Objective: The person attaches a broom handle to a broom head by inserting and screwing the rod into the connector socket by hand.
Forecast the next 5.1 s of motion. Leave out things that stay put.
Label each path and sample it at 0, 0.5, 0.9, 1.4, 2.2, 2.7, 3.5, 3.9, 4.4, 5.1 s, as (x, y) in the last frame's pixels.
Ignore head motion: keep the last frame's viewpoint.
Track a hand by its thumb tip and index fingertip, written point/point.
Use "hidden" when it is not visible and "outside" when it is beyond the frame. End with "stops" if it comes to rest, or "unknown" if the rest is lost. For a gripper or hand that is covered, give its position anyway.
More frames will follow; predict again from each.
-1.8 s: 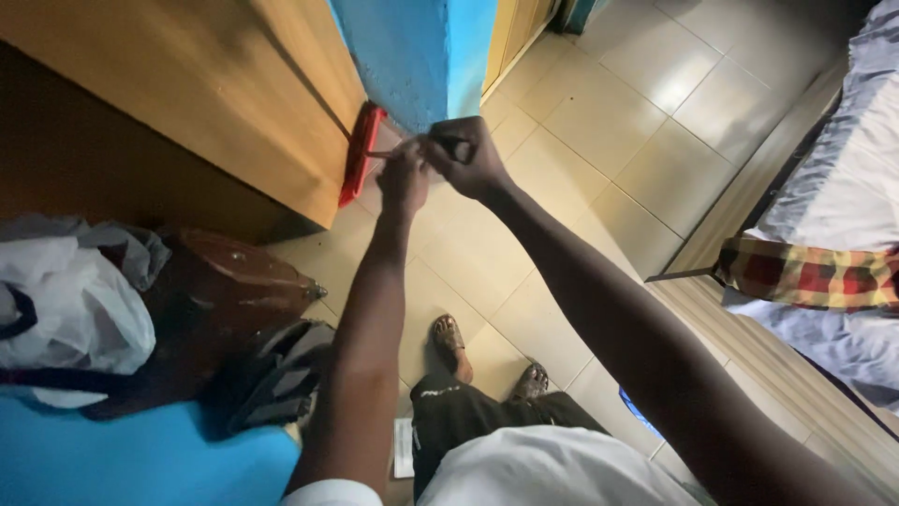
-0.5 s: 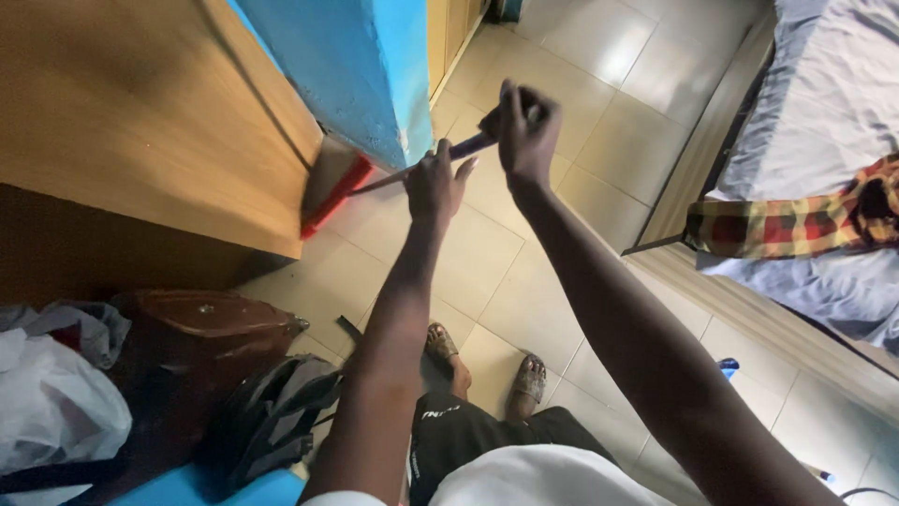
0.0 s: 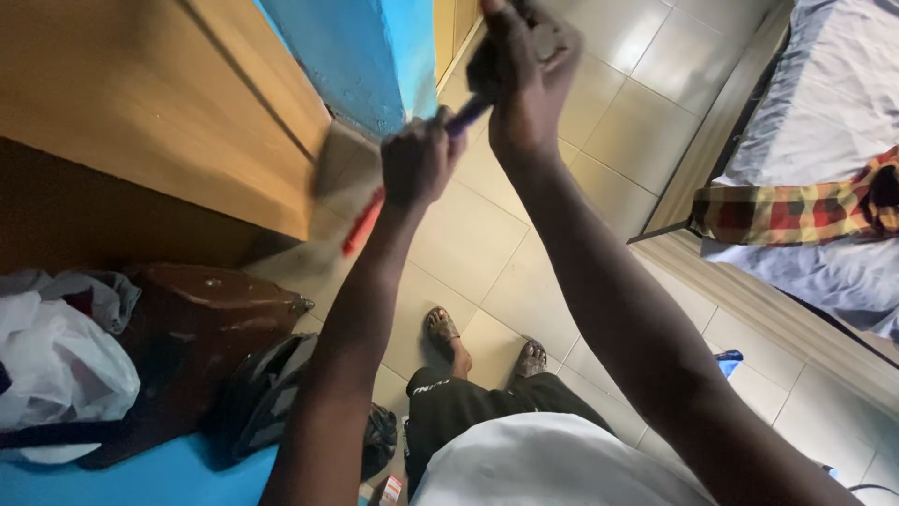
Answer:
red broom with long purple handle: (455, 126) (466, 186) (491, 186) (489, 209) (426, 216) (433, 224) (358, 267) (306, 299) (394, 301) (371, 360)
left hand: (460, 128)/(443, 118) (483, 180)/(469, 190) (506, 177)/(496, 176) (506, 198)/(489, 213) (470, 200)/(460, 195) (443, 197)/(431, 204) (380, 237)/(370, 253) (346, 272)/(332, 266) (409, 265)/(403, 274) (388, 315)/(381, 320)
right hand: (498, 25)/(498, 61) (487, 105)/(493, 136) (531, 99)/(541, 155) (487, 128)/(506, 162) (445, 190)/(472, 221) (401, 162)/(444, 205) (263, 229)/(332, 253) (327, 323)/(346, 317) (313, 279)/(358, 290) (338, 368)/(371, 350)

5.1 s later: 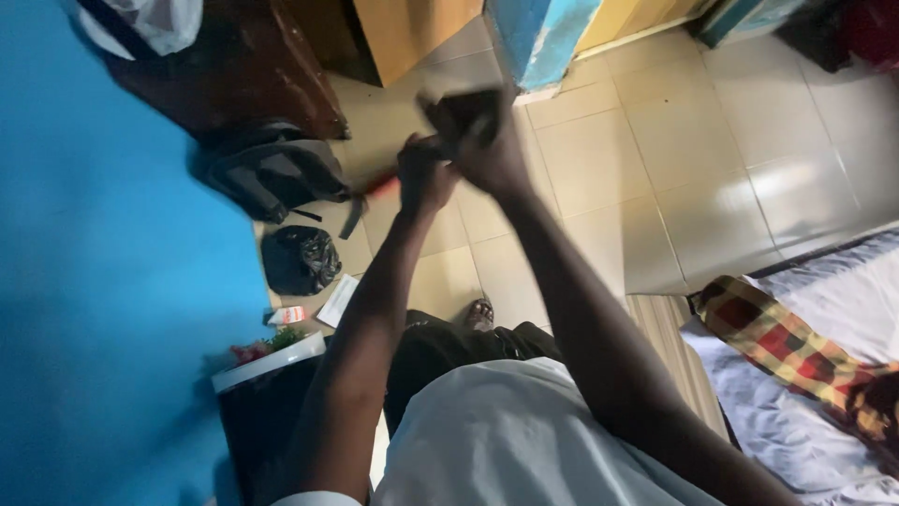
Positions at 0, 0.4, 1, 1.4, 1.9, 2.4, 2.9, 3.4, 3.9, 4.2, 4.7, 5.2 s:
red broom with long purple handle: (433, 155) (478, 142) (454, 162) (509, 146) (434, 144) (544, 143) (482, 134) (635, 182) (560, 160) (634, 197) (689, 195) (615, 191)
left hand: (463, 149)/(454, 149) (493, 144)/(475, 147) (483, 169)/(470, 169) (527, 147)/(506, 155) (476, 169)/(468, 162) (560, 148)/(544, 146) (510, 181)/(515, 160) (651, 189)/(626, 178) (564, 198)/(565, 189) (631, 216)/(634, 197) (681, 198)/(687, 167) (614, 216)/(625, 198)
right hand: (429, 108)/(457, 125) (486, 42)/(500, 97) (455, 106)/(486, 147) (551, 38)/(544, 96) (453, 141)/(460, 166) (612, 28)/(600, 75) (513, 160)/(522, 190) (754, 102)/(713, 139) (559, 199)/(567, 222) (694, 133)/(689, 179) (787, 139)/(763, 162) (638, 206)/(641, 233)

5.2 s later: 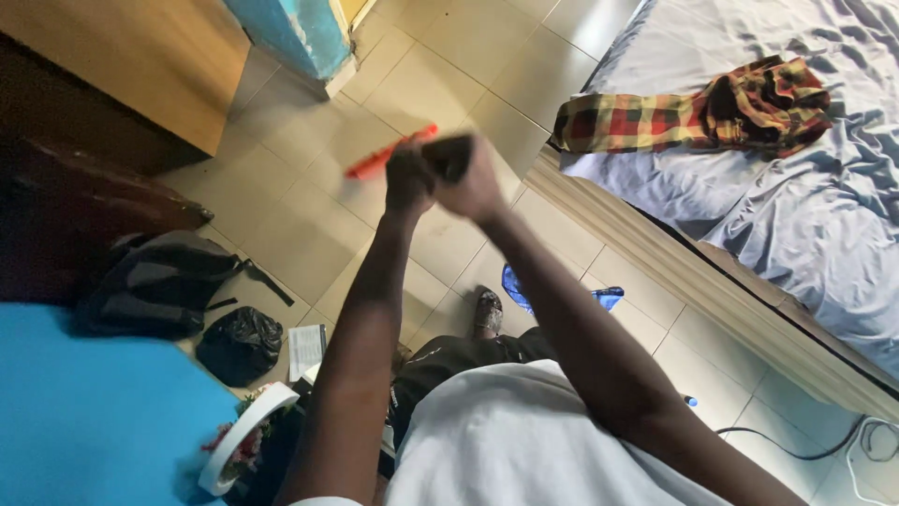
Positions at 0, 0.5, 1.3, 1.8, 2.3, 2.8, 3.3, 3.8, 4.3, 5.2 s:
red broom with long purple handle: (405, 148) (507, 102) (575, 168) (518, 144) (616, 196) (547, 170) (639, 181) (524, 153) (561, 144) (535, 153)
left hand: (435, 162)/(429, 142) (513, 108)/(504, 99) (577, 177)/(568, 174) (543, 181)/(547, 168) (615, 207)/(610, 198) (596, 188)/(588, 181) (639, 194)/(624, 188) (555, 187)/(551, 170) (566, 151)/(555, 150) (536, 158)/(522, 157)
right hand: (415, 152)/(437, 171) outside/(529, 42) (618, 57)/(606, 113) (526, 169)/(531, 193) (701, 80)/(664, 123) (599, 139)/(594, 177) (749, 93)/(704, 134) (539, 144)/(547, 178) (618, 59)/(601, 115) (569, 19)/(573, 100)

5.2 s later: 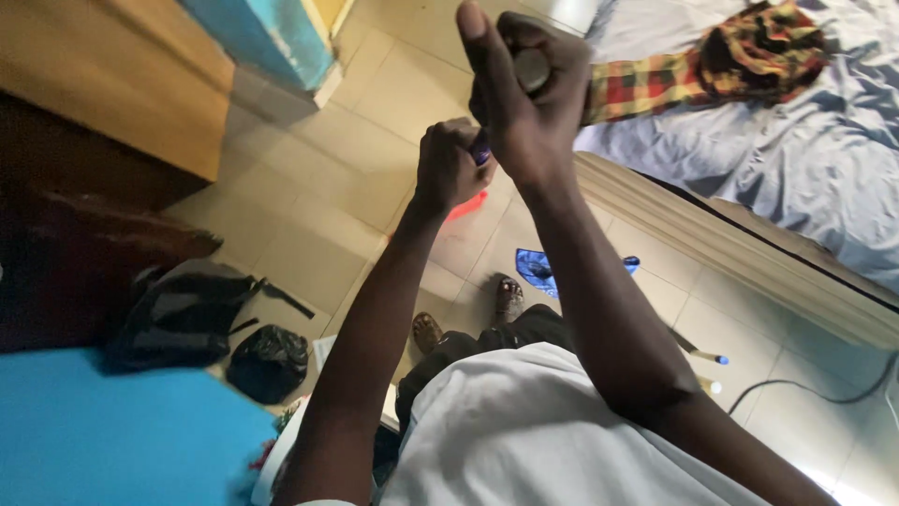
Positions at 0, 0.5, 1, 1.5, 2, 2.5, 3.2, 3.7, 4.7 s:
red broom with long purple handle: (480, 148) (370, 165) (419, 174) (316, 194) (363, 196) (274, 230) (318, 220) (262, 279) (288, 312)
left hand: (489, 149)/(475, 151) (401, 180)/(400, 176) (432, 167)/(420, 178) (362, 204)/(356, 208) (385, 170)/(374, 191) (332, 223)/(320, 221) (345, 200)/(337, 209) (321, 258)/(313, 275) (315, 281)/(311, 291)
right hand: (471, 14)/(497, 92) (368, 196)/(395, 212) (356, 68)/(407, 127) (323, 227)/(354, 231) (259, 105)/(322, 145) (309, 260)/(333, 257) (230, 164)/(289, 194) (299, 310)/(323, 304) (259, 306)/(285, 313)

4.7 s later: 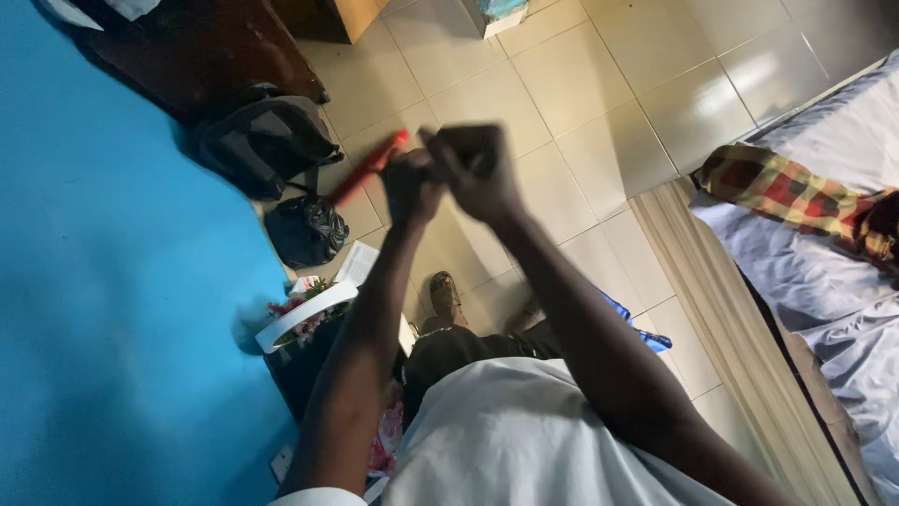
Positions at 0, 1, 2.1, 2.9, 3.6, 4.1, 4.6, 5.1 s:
red broom with long purple handle: (419, 166) (538, 232) (583, 258) (454, 198) (475, 176) (459, 175) (566, 158) (485, 155)
left hand: (444, 163)/(434, 169) (536, 215)/(525, 229) (579, 236)/(556, 247) (487, 207)/(480, 203) (496, 162)/(475, 146) (493, 185)/(482, 171) (563, 151)/(545, 155) (510, 176)/(504, 174)
right hand: (426, 135)/(436, 160) (551, 210)/(580, 237) (598, 204)/(619, 249) (489, 220)/(500, 235) (490, 137)/(500, 159) (475, 153)/(486, 169) (620, 66)/(601, 108) (508, 183)/(528, 202)

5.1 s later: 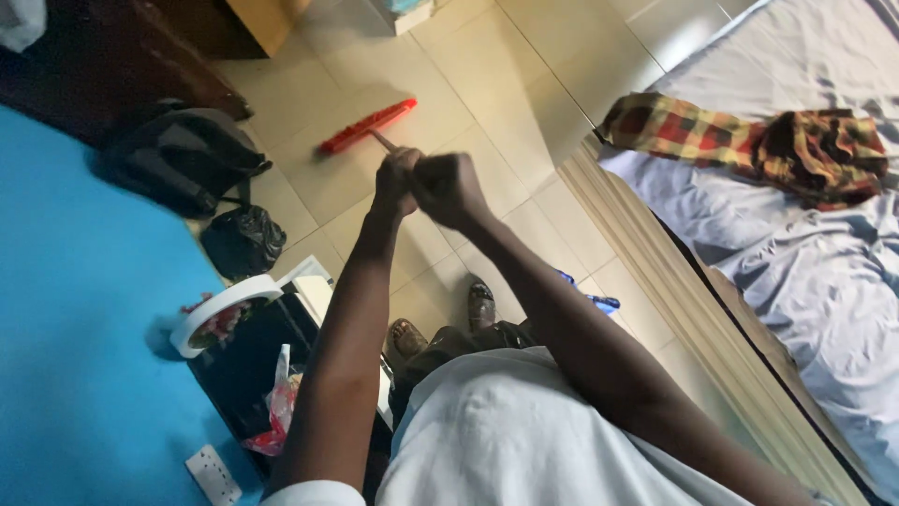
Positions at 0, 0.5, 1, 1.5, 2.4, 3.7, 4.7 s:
red broom with long purple handle: (388, 145) (523, 141) (462, 132) (600, 162) (642, 183) (718, 255) (738, 259)
left hand: (426, 165)/(419, 164) (525, 141)/(513, 146) (486, 162)/(476, 155) (594, 167)/(578, 164) (646, 200)/(624, 195) (705, 262)/(692, 255) (706, 260)/(692, 251)
right hand: (405, 168)/(430, 184) (551, 5)/(543, 64) (470, 155)/(491, 179) (679, 34)/(652, 106) (723, 90)/(692, 147) (884, 209)/(819, 237) outside/(860, 227)

